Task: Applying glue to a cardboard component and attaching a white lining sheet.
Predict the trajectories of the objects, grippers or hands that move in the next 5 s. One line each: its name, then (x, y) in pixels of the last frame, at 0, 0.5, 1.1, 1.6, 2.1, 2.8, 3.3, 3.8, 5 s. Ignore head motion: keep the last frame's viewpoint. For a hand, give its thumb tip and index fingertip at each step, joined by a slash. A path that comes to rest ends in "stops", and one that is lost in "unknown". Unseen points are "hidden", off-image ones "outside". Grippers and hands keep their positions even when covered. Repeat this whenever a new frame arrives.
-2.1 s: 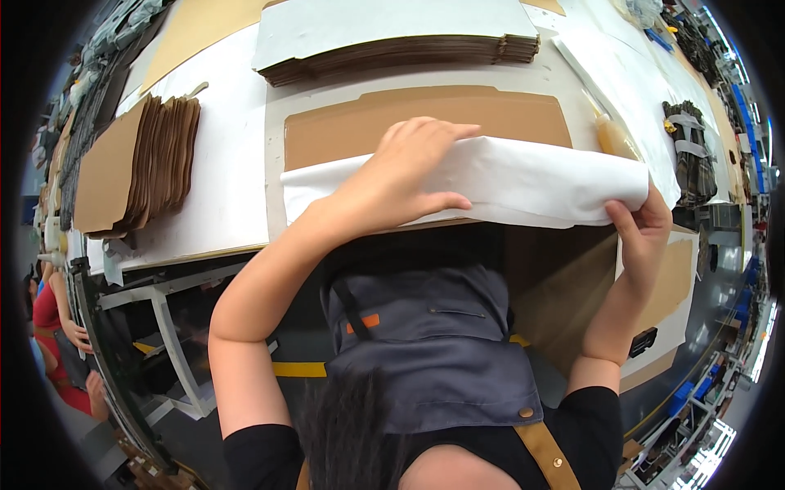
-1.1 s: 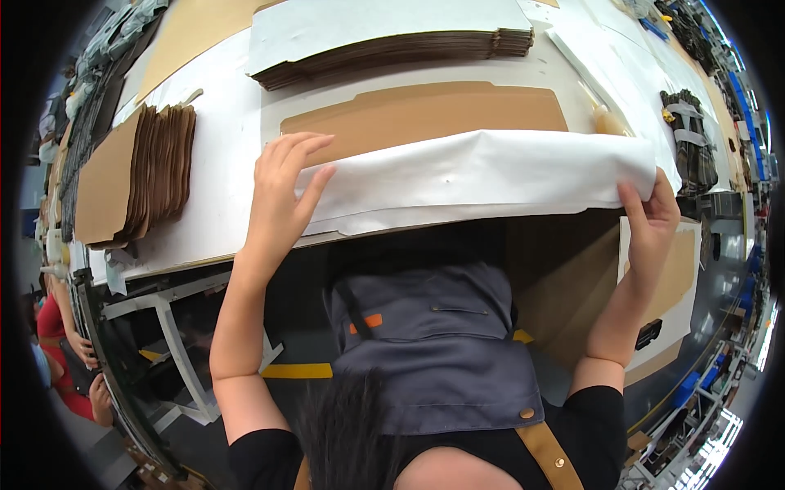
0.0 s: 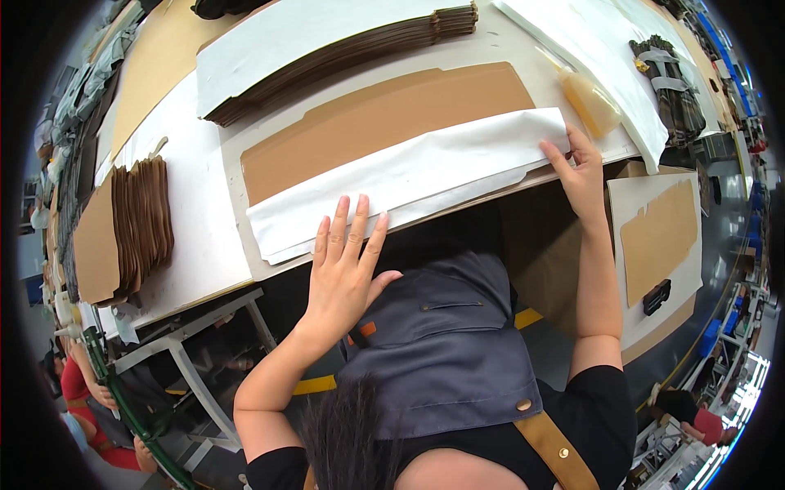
white lining sheet: (411, 175) (411, 170) (415, 167) (417, 165) (419, 166) (416, 167) (415, 171) (397, 180) (376, 165)
right hand: (545, 144)/(548, 122) (539, 145)/(543, 128) (536, 141)/(544, 131) (536, 138)/(548, 140) (535, 140)/(549, 139) (560, 142)/(565, 124) (483, 225)/(504, 162) (498, 189)/(501, 168) (444, 86)/(453, 84)

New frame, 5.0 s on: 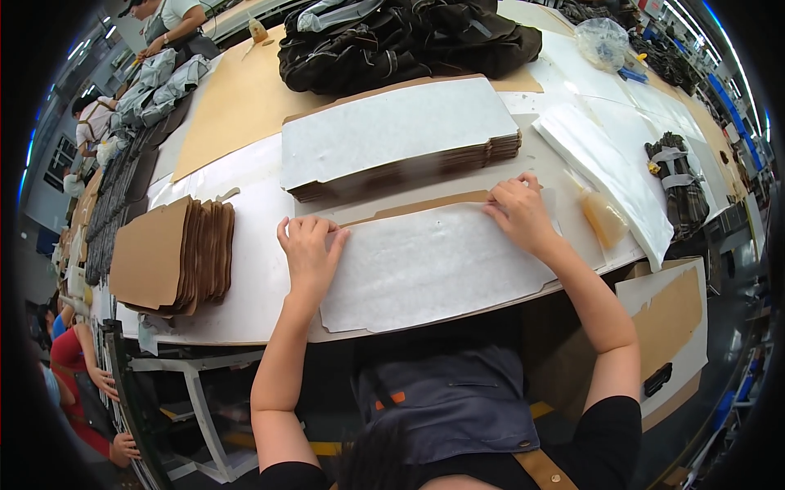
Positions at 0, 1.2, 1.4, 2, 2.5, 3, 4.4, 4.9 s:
white lining sheet: (429, 266) (435, 264) (443, 261) (451, 254) (456, 252) (458, 255) (428, 263) (430, 265)
left hand: (344, 233)/(334, 232) (387, 247)/(386, 219) (445, 275)/(443, 233) (443, 277)/(442, 232) unknown
right hand: (489, 206)/(497, 205) (487, 204)/(496, 203) (491, 207)/(497, 201) (473, 249)/(481, 198) (517, 240)/(542, 192) (527, 266)/(559, 215) (448, 256)/(453, 195) (483, 262)/(490, 208)

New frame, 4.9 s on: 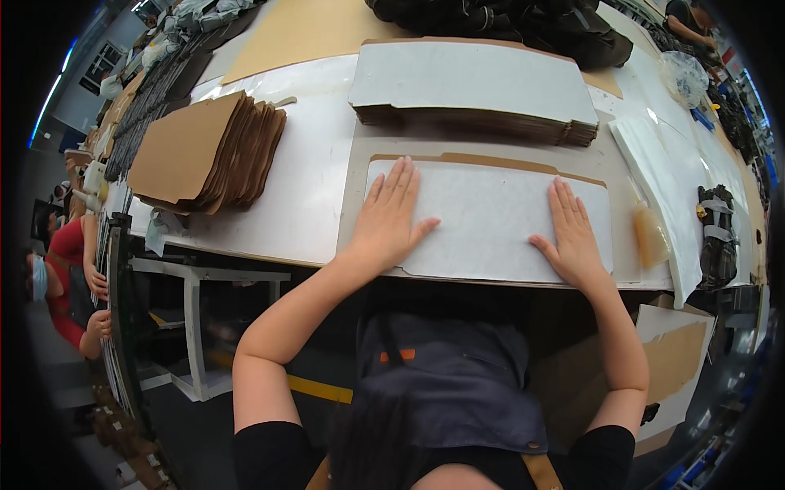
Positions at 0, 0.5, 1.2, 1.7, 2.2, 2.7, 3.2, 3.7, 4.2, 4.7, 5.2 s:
white lining sheet: (481, 223) (487, 223) (506, 225) (502, 226) (499, 219) (498, 224) (495, 224) (495, 220) (507, 205) (516, 87) (485, 31)
brown cardboard panel: (488, 162) (488, 162) (488, 162) (488, 162) (494, 159) (496, 160) (495, 159) (494, 159) (494, 163) (502, 145) (480, 3)
left hand: (432, 215)/(417, 168) (386, 225)/(360, 179) (385, 265)/(390, 218) (380, 257)/(383, 230) (385, 234)/(377, 234) (412, 254)/(412, 250) (456, 279)/(459, 267) (458, 270)/(459, 263) (432, 227)/(434, 224) (396, 127)/(397, 115) (370, 53)/(384, 46)
right hand: (532, 237)/(554, 186) (581, 252)/(615, 213) (615, 279)/(619, 261) (592, 285)/(600, 266) (581, 273)/(585, 273) (580, 275)/(585, 276) (581, 276)/(584, 277) (573, 278)/(580, 273) (591, 246)/(599, 246) (629, 148)/(631, 146) (577, 82)/(578, 81)

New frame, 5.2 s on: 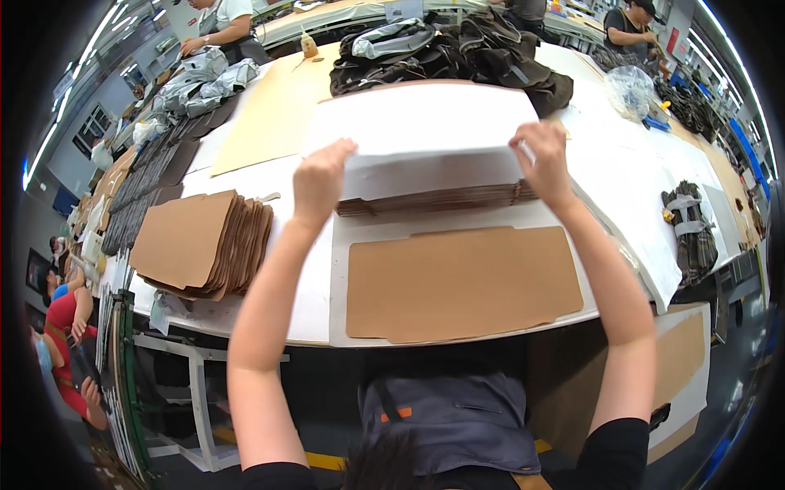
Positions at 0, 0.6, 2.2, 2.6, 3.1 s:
white lining sheet: (432, 121) (414, 133) (405, 155) (415, 159) (414, 163)
brown cardboard panel: (432, 83) (421, 143) (430, 182) (440, 184) hidden
left hand: (340, 155)/(351, 146) (331, 146)/(333, 142) (331, 187)/(328, 162) (341, 188)/(350, 179) (336, 194)/(347, 185)
right hand: (518, 146)/(519, 145) (511, 139)/(511, 136) (512, 170)/(490, 156) (534, 174)/(507, 159) (534, 178)/(508, 160)

